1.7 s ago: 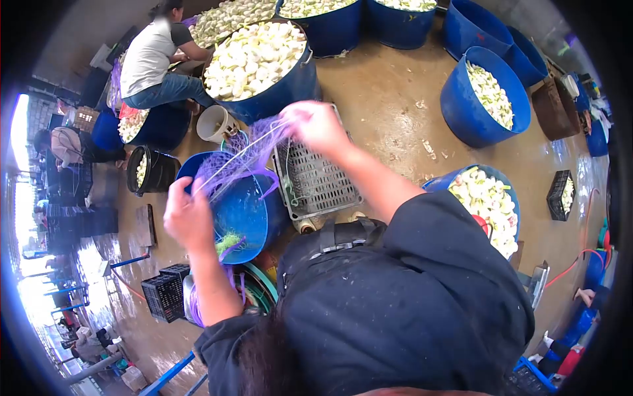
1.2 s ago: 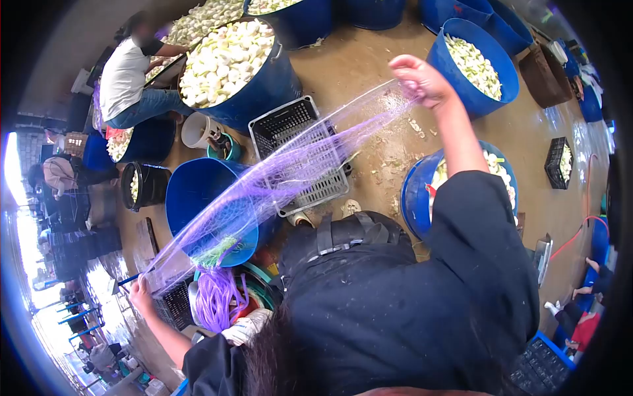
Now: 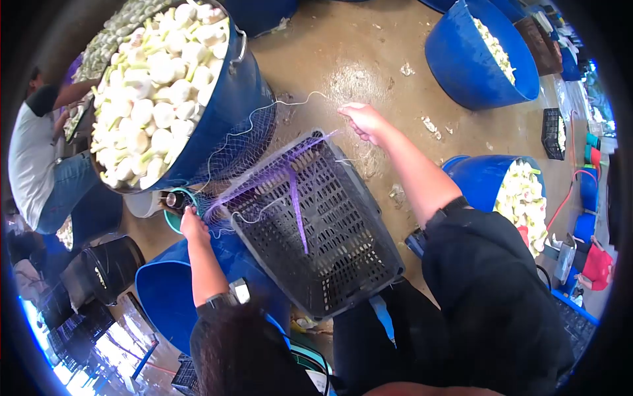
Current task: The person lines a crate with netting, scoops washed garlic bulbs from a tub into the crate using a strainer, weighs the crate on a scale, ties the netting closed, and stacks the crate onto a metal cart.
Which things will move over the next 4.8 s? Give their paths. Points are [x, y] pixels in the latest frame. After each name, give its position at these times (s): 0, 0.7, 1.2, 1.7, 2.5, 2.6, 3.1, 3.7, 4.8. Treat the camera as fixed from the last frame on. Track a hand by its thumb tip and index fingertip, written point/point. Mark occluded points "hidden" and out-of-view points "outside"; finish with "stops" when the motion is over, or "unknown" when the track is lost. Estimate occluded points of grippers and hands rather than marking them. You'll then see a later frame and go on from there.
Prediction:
purple mesh netting: [277, 170] [310, 207] [322, 229] [315, 223] [383, 147] [382, 119] [340, 36] [305, 35] [305, 35]
black plastic crate: [312, 228] [312, 228] [312, 228] [318, 210] [382, 127] [379, 104] [335, 34] [318, 31] [318, 31]
red plastic strainer: [522, 236] [522, 236] [522, 236] [522, 236] [552, 229] [564, 215] [480, 30] outside outside
left hand: [189, 205]/[197, 208] [274, 306]/[279, 296] [284, 325]/[296, 328] [278, 290]/[287, 278] [385, 185]/[364, 170] [380, 147]/[364, 134] [354, 40]/[339, 47] outside outside
right hand: [345, 112]/[341, 113] [425, 183]/[416, 187] [428, 241]/[424, 256] [442, 229]/[434, 237] [530, 232]/[520, 230] [549, 232]/[539, 239] [491, 58]/[489, 64] outside outside

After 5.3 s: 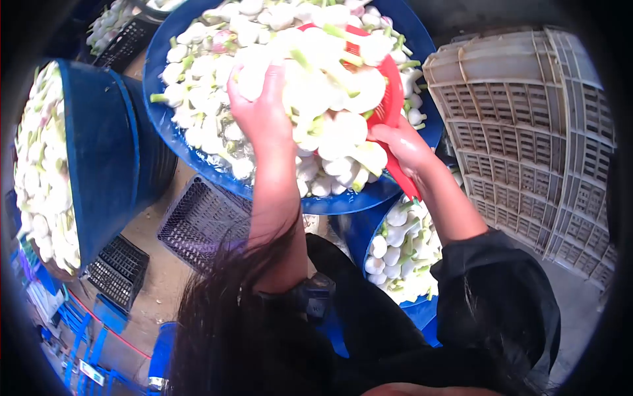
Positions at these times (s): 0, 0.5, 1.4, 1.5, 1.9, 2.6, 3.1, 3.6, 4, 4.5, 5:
black plastic crate: [210, 228] [210, 228] [223, 239] [223, 240] [225, 237] [195, 329] [170, 357] [174, 364] stops
red plastic strainer: [371, 89] [284, 214] [237, 272] [231, 257] [215, 224] [155, 338] [139, 355] outside outside [174, 394] [173, 386]
scoop of garlic bulbs: [326, 99] [280, 200] [223, 253] [218, 250] [211, 255] [192, 344] [167, 362] outside hidden hidden hidden
left hand: [276, 61]/[247, 59] [162, 278]/[143, 222] [209, 284]/[215, 279] [210, 287]/[216, 281] [229, 283]/[227, 282] [216, 348]/[218, 345] [178, 362]/[182, 365] [209, 393]/[209, 387] [214, 387]/[210, 379] [206, 385]/[200, 376] [206, 381]/[198, 372]
right hand: [368, 129]/[356, 102] [308, 280]/[311, 243] [275, 292]/[274, 265] [265, 275]/[271, 247] [248, 227]/[247, 226] [176, 330]/[176, 326] [142, 342]/[142, 338] outside [165, 395]/outside [162, 385]/[161, 385] [163, 378]/[164, 378]

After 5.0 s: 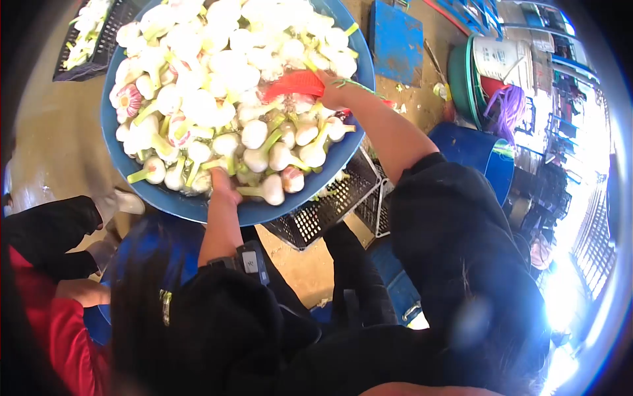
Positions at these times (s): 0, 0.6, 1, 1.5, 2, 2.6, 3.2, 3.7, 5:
red plastic strainer: [297, 87] [297, 96] [328, 134] [367, 221] [294, 102] [303, 91] [312, 91] [316, 93] [305, 97]
scoop of garlic bulbs: [282, 147] [282, 152] [310, 197] [294, 224] hidden hidden hidden hidden hidden
scoop of garlic bulbs: hidden hidden hidden hidden hidden [263, 148] [282, 138] [282, 144] [268, 152]
left hand: [212, 154]/[239, 151] [227, 149]/[253, 142] [247, 211]/[263, 185] [323, 259]/[315, 247] [184, 153]/[193, 155] [198, 158]/[215, 152] [256, 162]/[255, 161] [250, 176]/[254, 168] [208, 158]/[230, 151]
right hand: [327, 90]/[315, 64] [329, 113]/[321, 87] [380, 161]/[369, 104] [397, 229]/[413, 198] [345, 123]/[321, 73] [324, 95]/[319, 65] [318, 100]/[329, 81] [320, 100]/[326, 91] [333, 108]/[316, 83]

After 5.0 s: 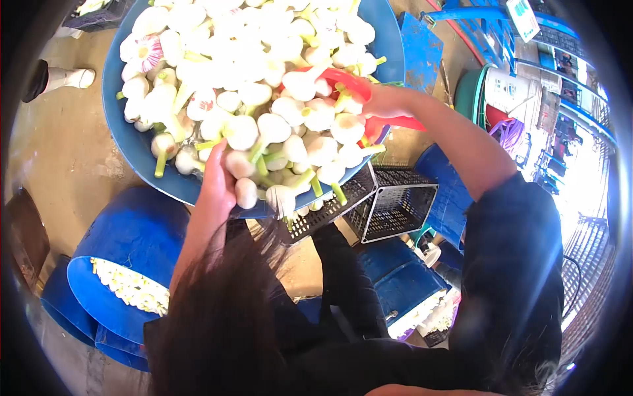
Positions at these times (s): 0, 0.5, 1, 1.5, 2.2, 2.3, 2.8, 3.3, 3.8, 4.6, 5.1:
red plastic strainer: [338, 94] [329, 99] [386, 210] [360, 113] [320, 89] [318, 85] [313, 97] [323, 107] [354, 122] [374, 180] [422, 129]
scoop of garlic bulbs: [292, 144] [301, 155] [341, 236] [317, 222] hidden hidden hidden hidden hidden hidden hidden
scoop of garlic bulbs: hidden hidden hidden hidden [296, 145] [294, 145] [284, 142] [284, 151] [325, 177] [338, 197] [362, 211]
white garlic bulb: hidden hidden hidden hidden hidden hidden hidden hidden hidden [332, 222] [315, 231]
left hand: [223, 137]/[247, 133] [230, 146]/[257, 140] [332, 255]/[327, 226] [188, 130]/[182, 137] [229, 134]/[259, 131] [232, 139]/[257, 135] [231, 124]/[245, 126] [228, 135]/[248, 129] [241, 184]/[269, 159] [341, 244]/[348, 229] [291, 229]/[293, 214]
right hand: [366, 111]/[351, 82] [360, 126]/[353, 88] [406, 243]/[436, 208] [407, 149]/[415, 95] [337, 96]/[341, 63] [347, 99]/[344, 64] [326, 105]/[326, 96] [343, 131]/[340, 127] [389, 173]/[390, 129] [380, 206]/[404, 195] [445, 180]/[429, 172]

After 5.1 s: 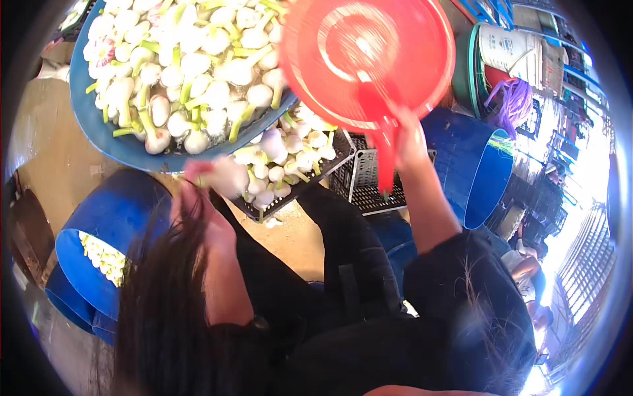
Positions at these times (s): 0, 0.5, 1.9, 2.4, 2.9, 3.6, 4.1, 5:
black plastic crate: [285, 163] [285, 163] [290, 141] [276, 154] stops
red plastic strainer: [366, 54] [252, 52] stops
white garlic bulb: [226, 178] hidden hidden [297, 229] [289, 229] [296, 182] [295, 165] hidden
white garlic bulb: hidden hidden hidden hidden hidden [351, 137] [359, 156] [356, 150]
left hand: [191, 173]/[200, 159] [214, 209]/[214, 209] [295, 216]/[301, 214] [290, 226]/[292, 225] [285, 221]/[282, 221] [296, 164]/[300, 162] [305, 173]/[297, 159] [294, 147]/[289, 139]
right hand: [390, 97]/[371, 95] [292, 169]/[285, 160] [287, 106]/[288, 104] [276, 118]/[277, 112] [290, 118]/[285, 108] [360, 127]/[346, 128] [364, 146]/[357, 146] [360, 133]/[344, 141]

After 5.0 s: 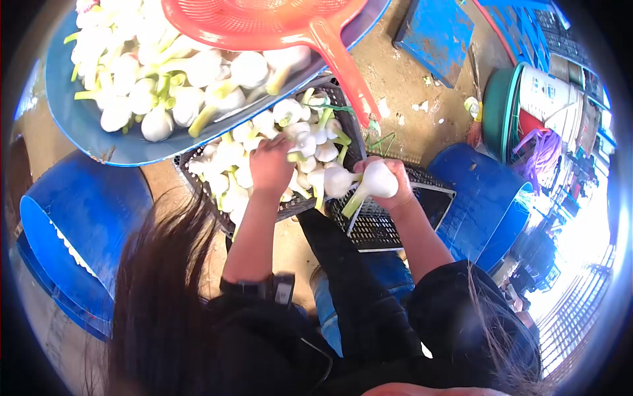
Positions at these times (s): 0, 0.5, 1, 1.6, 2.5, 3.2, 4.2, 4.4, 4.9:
white garlic bulb: [379, 180] [135, 76] hidden hidden hidden hidden hidden hidden hidden
white garlic bulb: hidden hidden hidden [261, 148] [254, 160] [257, 206] [254, 204] [257, 208] [242, 205]
left hand: [294, 157]/[289, 144] [87, 130]/[89, 116] [255, 153]/[245, 138] [264, 169]/[258, 159] [249, 188]/[242, 182] [272, 206]/[249, 194] [235, 208]/[252, 186] [238, 211]/[252, 192] [224, 180]/[219, 184]
right hand: [389, 158]/[364, 163] [165, 34]/[151, 54] [389, 135]/[394, 117] [280, 152]/[279, 162] [351, 143]/[353, 150] [277, 216]/[288, 216] [286, 211]/[292, 200] [282, 210]/[292, 209] [375, 131]/[374, 138]

